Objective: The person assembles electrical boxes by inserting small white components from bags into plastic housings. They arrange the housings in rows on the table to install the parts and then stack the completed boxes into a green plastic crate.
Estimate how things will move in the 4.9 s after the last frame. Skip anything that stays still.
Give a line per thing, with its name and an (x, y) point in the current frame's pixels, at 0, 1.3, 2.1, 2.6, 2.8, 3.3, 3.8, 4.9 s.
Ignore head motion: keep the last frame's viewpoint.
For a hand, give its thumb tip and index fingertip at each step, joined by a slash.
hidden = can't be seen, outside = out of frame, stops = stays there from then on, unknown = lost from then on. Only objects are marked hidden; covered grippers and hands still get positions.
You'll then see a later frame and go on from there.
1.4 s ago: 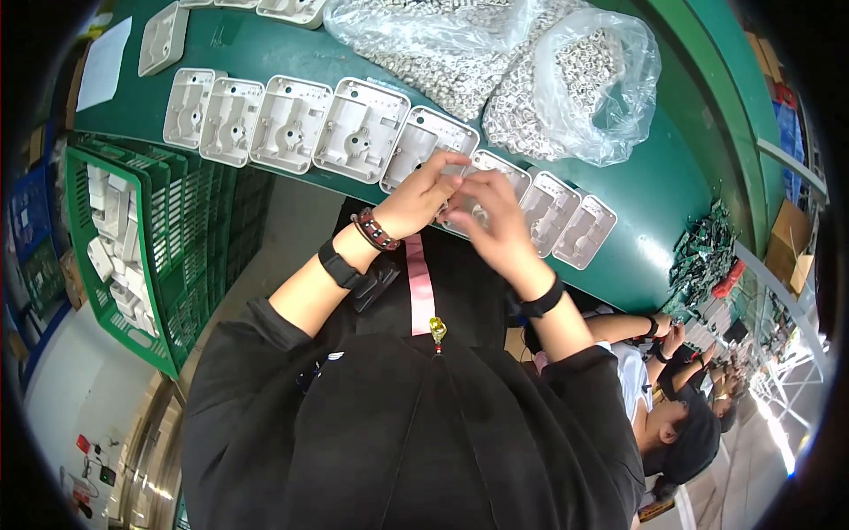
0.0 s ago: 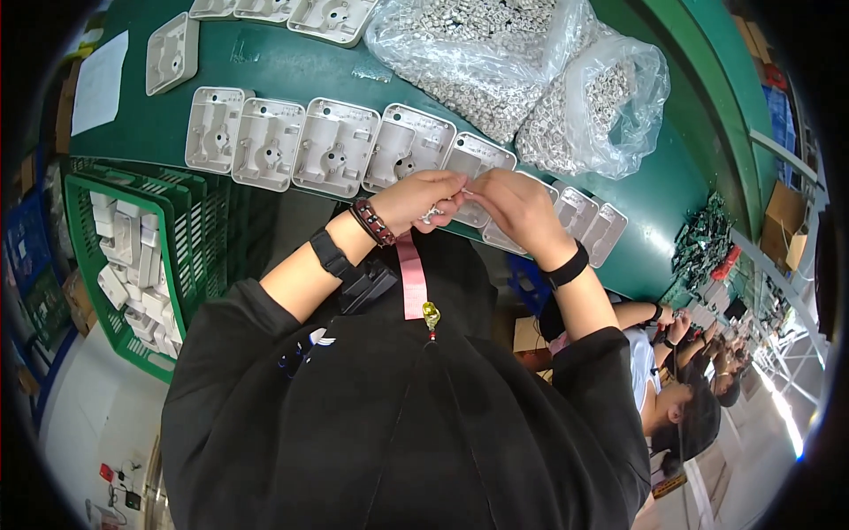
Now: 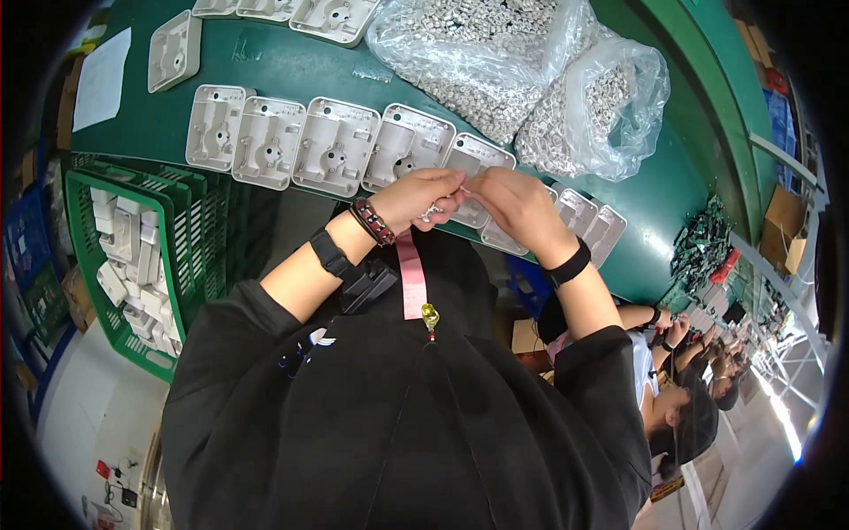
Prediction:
handful of small white components: (431, 211) (442, 206) (370, 204) hidden hidden hidden hidden (331, 168)
left hand: (461, 174)/(460, 197) (458, 155)/(472, 161) (402, 155)/(408, 186) (355, 163)/(358, 145) (366, 181)/(378, 158) (363, 157)/(375, 147) (388, 172)/(388, 163) (304, 98)/(369, 123)
right hand: (480, 195)/(481, 189) (450, 193)/(454, 183) (412, 181)/(414, 166) (428, 122)/(426, 114) (417, 123)/(414, 118) (432, 116)/(421, 109) (427, 127)/(413, 116) (331, 172)/(328, 153)

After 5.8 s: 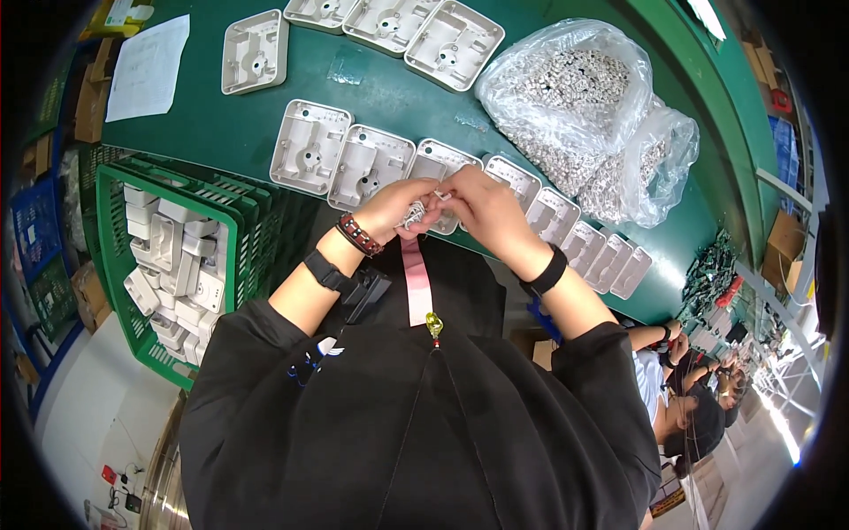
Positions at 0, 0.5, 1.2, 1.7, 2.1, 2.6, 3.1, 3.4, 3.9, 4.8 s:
handful of small white components: (414, 213) (410, 209) (403, 202) (404, 184) hidden hidden hidden hidden hidden hidden
left hand: (433, 180)/(439, 201) (412, 190)/(402, 168) (393, 140)/(432, 165) (393, 107)/(444, 144) (378, 112)/(387, 138) (369, 163)/(366, 181) (351, 156)/(348, 175) (355, 169)/(342, 164) stops
right hand: (450, 197)/(452, 191) (443, 154)/(437, 150) (428, 200)/(426, 180) (418, 189)/(424, 174) (389, 129)/(397, 130) (372, 155)/(382, 153) (383, 157)/(384, 151) (389, 137)/(389, 134) (396, 148)/(391, 143) (403, 150)/(394, 144)

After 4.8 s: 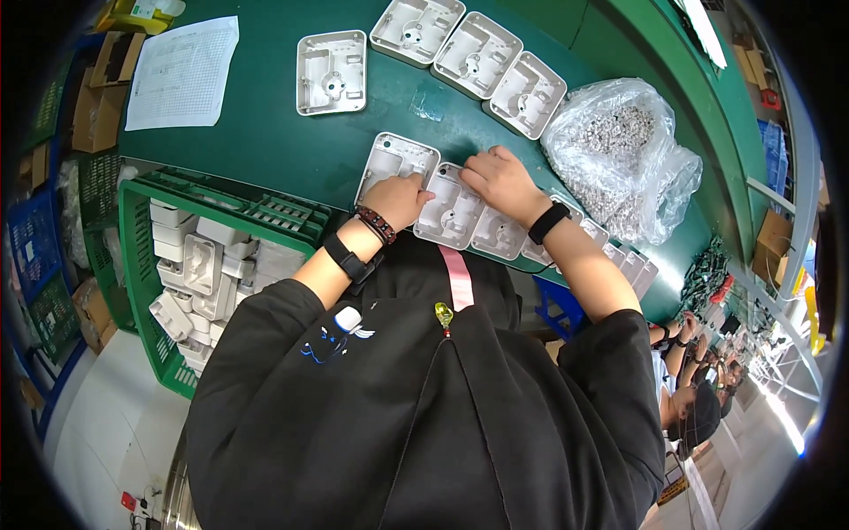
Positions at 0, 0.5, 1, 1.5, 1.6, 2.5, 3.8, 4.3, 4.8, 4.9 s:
handful of small white components: hidden hidden (416, 195) (405, 197) hidden hidden hidden hidden (370, 179) (373, 170)
left hand: (431, 194)/(413, 191) (431, 194)/(412, 191) (406, 131)/(440, 167) (417, 148)/(429, 176) (421, 166)/(427, 189) (377, 169)/(365, 163) (371, 178)/(360, 164) (371, 173)/(362, 163) (344, 117)/(395, 137) (352, 115)/(400, 135)
right hand: (475, 185)/(467, 179) (464, 182)/(456, 177) (424, 202)/(424, 183) (426, 188)/(433, 184) (428, 186)/(432, 186) (398, 151)/(396, 143) (398, 167)/(401, 143) (402, 166)/(405, 147) (367, 188)/(368, 161) (371, 183)/(376, 157)

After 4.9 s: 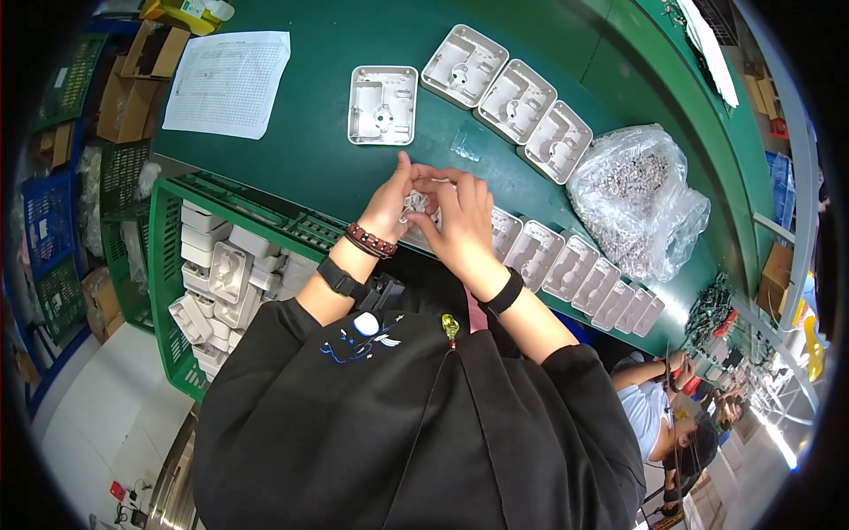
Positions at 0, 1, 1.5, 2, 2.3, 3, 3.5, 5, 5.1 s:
handful of small white components: (417, 204) (415, 185) hidden hidden hidden (401, 151) hidden hidden hidden
white plastic housing: (382, 106) (382, 106) (379, 115) (382, 136) (382, 137) (373, 130) stops
left hand: (401, 151)/(442, 173) (424, 154)/(430, 170) (360, 118)/(347, 111) (363, 130)/(353, 124) (364, 133)/(353, 125) (381, 108)/(415, 134) (512, 155)/(514, 172) (534, 124)/(522, 127) (536, 118)/(524, 129)
right hand: (415, 217)/(422, 194) (439, 170)/(448, 163) (395, 88)/(395, 84) (386, 106)/(382, 105) (383, 106)/(380, 105) (407, 155)/(406, 139) (511, 169)/(515, 159) (570, 127)/(568, 117) (568, 129)/(567, 118)

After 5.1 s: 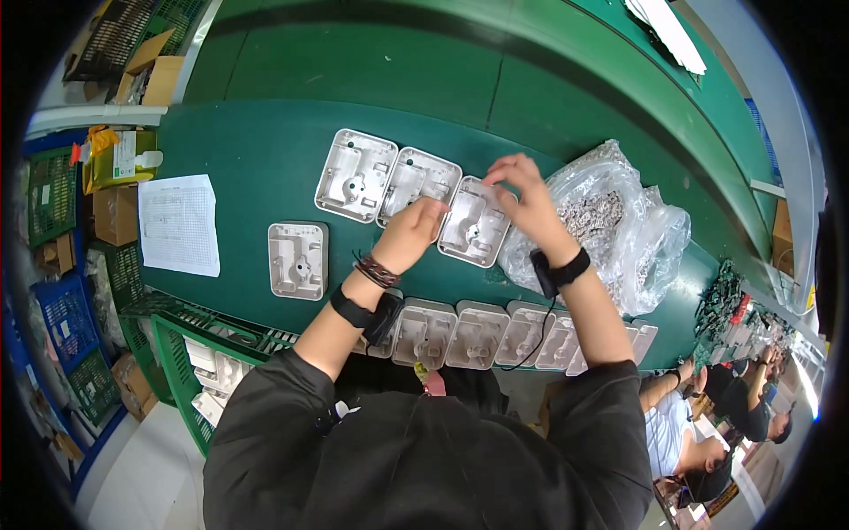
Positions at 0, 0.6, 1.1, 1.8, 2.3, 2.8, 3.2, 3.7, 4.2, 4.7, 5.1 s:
left hand: (444, 206)/(443, 212) (415, 189)/(443, 216) (425, 221)/(432, 222) (403, 189)/(385, 184) (402, 192)/(384, 188) (338, 166)/(390, 174) (349, 174)/(389, 192) (360, 178)/(358, 175) (341, 167)/(336, 162) (323, 178)/(322, 174) (474, 359)/(493, 341)
right hand: (487, 202)/(482, 191) (439, 245)/(442, 235) (438, 235)/(439, 226) (431, 161)/(430, 158) (439, 170)/(429, 166) (370, 219)/(370, 200) (377, 221)/(374, 213) (381, 182)/(383, 176) (367, 136)/(369, 137) (391, 188)/(382, 177) (479, 297)/(449, 278)

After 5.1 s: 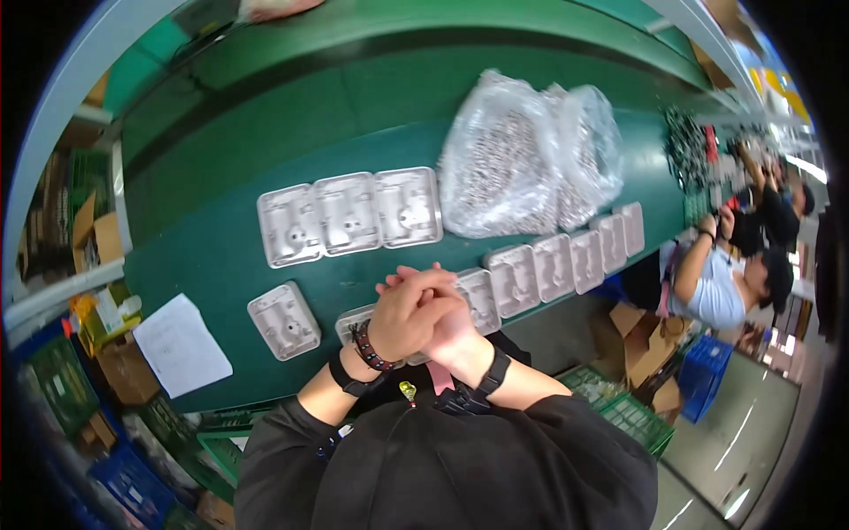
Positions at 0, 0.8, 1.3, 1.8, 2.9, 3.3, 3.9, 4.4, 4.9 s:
white plastic housing: (475, 302) (475, 302) (527, 282) (512, 279) (611, 199) (606, 207) stops
white plastic housing: (512, 281) (512, 281) (512, 281) (573, 271) (640, 182) (627, 185) (621, 170) (622, 141) (620, 141)
white plastic housing: (553, 268) (553, 268) (553, 268) (572, 263) (642, 172) (638, 174) (636, 168) (639, 149) (646, 149)
white plastic housing: (586, 260) (586, 260) (610, 245) (608, 243) (658, 147) (656, 151) (658, 153) (654, 147) (666, 155)
white plastic housing: (627, 231) (627, 231) (627, 231) (635, 236) (675, 139) (675, 144) (680, 152) (678, 152) (682, 162)
left hand: (459, 322)/(466, 297) (615, 276)/(616, 255) (515, 294)/(501, 280) (521, 283)/(507, 278) (619, 204)/(602, 204) (612, 197)/(595, 198) (636, 192)/(629, 169) (633, 180)/(633, 159) (341, 343)/(314, 356)
right hand: (436, 267)/(399, 266) (604, 157)/(583, 154) (600, 255)/(617, 236) (592, 260)/(602, 242) (643, 171)/(649, 154) (639, 174)/(645, 157) (633, 174)/(642, 160) (634, 160)/(648, 151) (607, 207)/(616, 189)

